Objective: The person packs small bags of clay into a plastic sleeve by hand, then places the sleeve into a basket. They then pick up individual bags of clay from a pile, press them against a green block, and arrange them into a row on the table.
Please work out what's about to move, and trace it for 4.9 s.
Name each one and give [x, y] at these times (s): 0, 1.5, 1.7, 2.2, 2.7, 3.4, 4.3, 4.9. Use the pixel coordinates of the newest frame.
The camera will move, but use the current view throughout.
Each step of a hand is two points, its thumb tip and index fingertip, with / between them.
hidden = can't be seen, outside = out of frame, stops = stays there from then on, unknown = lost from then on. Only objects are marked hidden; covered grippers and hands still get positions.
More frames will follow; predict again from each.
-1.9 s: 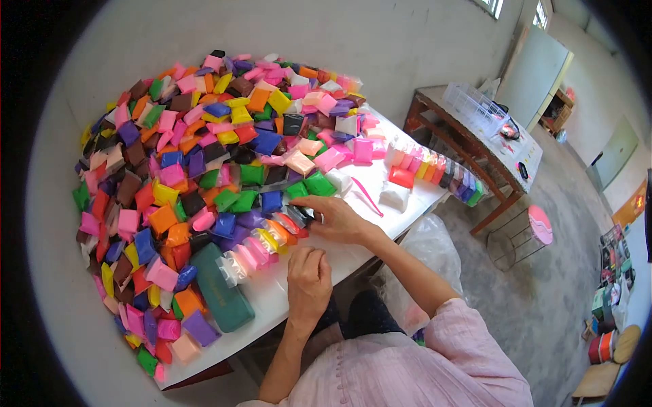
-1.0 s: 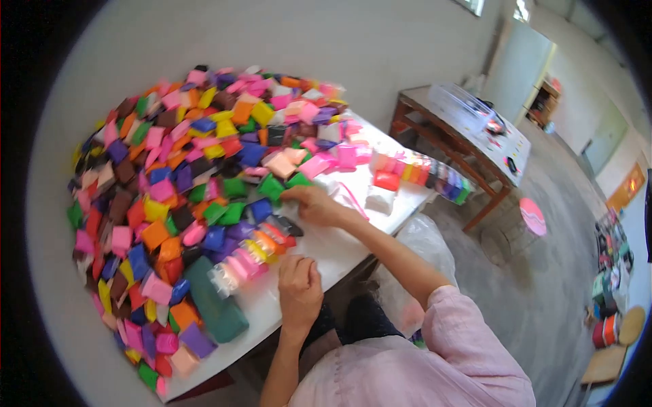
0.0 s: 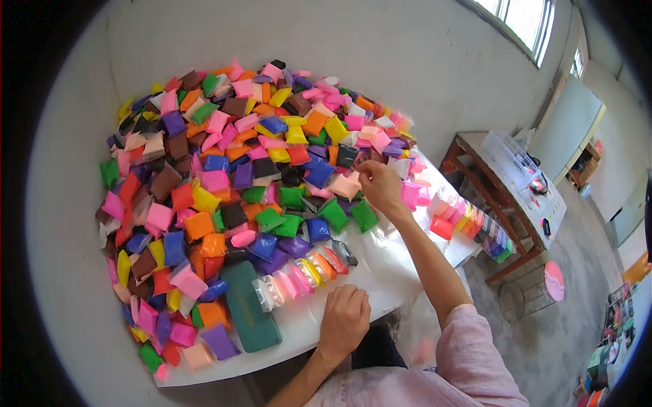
brown clay bag: [368, 158] [382, 283] [386, 286] [383, 284] [389, 288] [364, 238] [353, 243] [353, 246]
left hand: [365, 300]/[364, 296] [377, 306]/[373, 297] [375, 305]/[374, 299] [376, 303]/[371, 305] [379, 307]/[374, 309] [369, 304]/[371, 302] stops
right hand: [363, 173]/[359, 170] [390, 304]/[395, 290] [392, 303]/[404, 289] [394, 303]/[400, 301] [395, 302]/[411, 301] [370, 254]/[357, 225] [361, 256]/[349, 232] [409, 183]/[412, 175]

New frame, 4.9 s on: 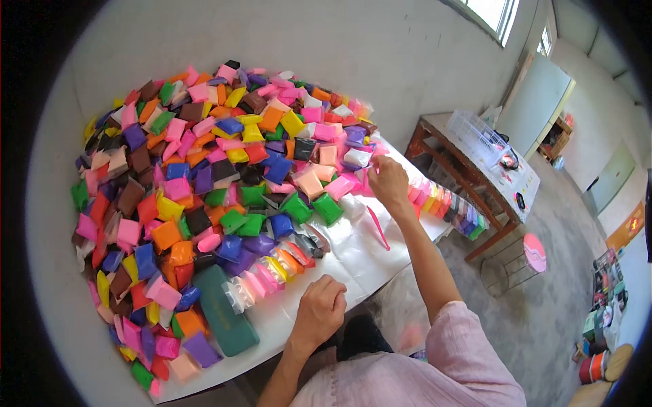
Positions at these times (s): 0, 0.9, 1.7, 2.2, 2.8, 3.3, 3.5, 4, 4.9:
purple clay bag: [354, 134] hidden [352, 272] [351, 273] [364, 288] [362, 282] [355, 280] [359, 280] [324, 227]
right hand: [370, 169]/[372, 161] [345, 143]/[343, 138] [358, 291]/[362, 278] [364, 291]/[368, 288] [368, 268]/[362, 264] [361, 263]/[362, 262] [358, 260]/[361, 257] [373, 257]/[380, 257] [332, 237]/[324, 214]

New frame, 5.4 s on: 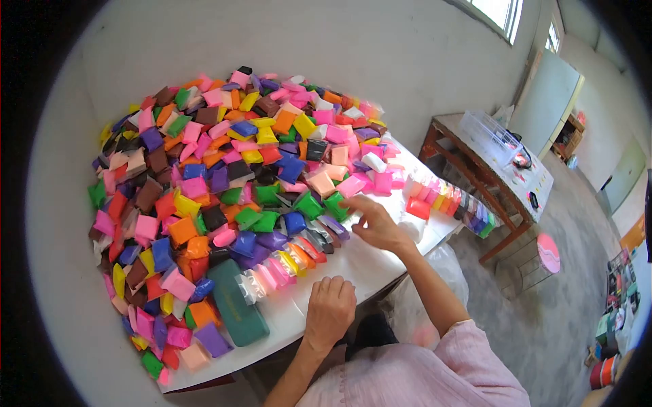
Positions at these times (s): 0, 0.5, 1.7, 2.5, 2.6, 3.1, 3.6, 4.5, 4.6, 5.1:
blue clay bag: [290, 169] [288, 168] [370, 271] [371, 266] [372, 266] [384, 270] [351, 220] [349, 227] stops
left hand: [352, 292]/[348, 290] [349, 290]/[345, 287] [369, 291]/[362, 284] [366, 282]/[363, 285] [367, 282]/[362, 285] [368, 286]/[367, 280] [346, 235]/[335, 211] [352, 255]/[346, 234] [357, 273]/[356, 260] [360, 283]/[363, 277]
right hand: [351, 222]/[338, 201] [296, 171]/[287, 164] [382, 287]/[386, 277] [382, 282]/[390, 280] [383, 284]/[390, 282] [394, 276]/[379, 260] [357, 232]/[349, 207] [357, 201]/[344, 186] [348, 203]/[330, 195] [353, 206]/[340, 197]

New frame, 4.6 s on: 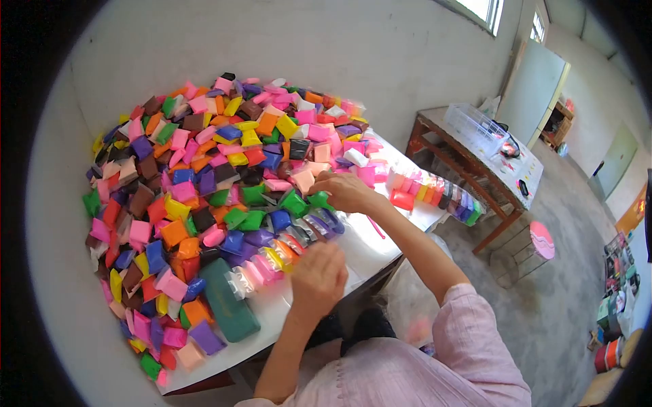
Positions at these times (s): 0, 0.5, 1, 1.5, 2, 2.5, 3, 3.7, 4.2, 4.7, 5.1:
green clay bag: [320, 199] [325, 196] [366, 226] [357, 267] [356, 262] [356, 262] [354, 214] [342, 213] stops
left hand: [341, 264]/[338, 251] [345, 274]/[347, 268] [351, 278]/[346, 272] [355, 282]/[348, 278] [352, 281]/[349, 282] [349, 284]/[348, 285] [336, 287]/[330, 282] [332, 285]/[327, 282] [361, 308]/[364, 301] [372, 355]/[373, 353] [365, 355]/[363, 349]
right hand: [331, 198]/[313, 192] [336, 200]/[322, 193] [376, 232]/[375, 224] [367, 287]/[371, 271] [371, 277]/[374, 273] [366, 271]/[379, 264] [356, 224]/[354, 201] [355, 221]/[340, 200] [448, 306]/[446, 301] [423, 303]/[429, 305] [440, 299]/[438, 299]

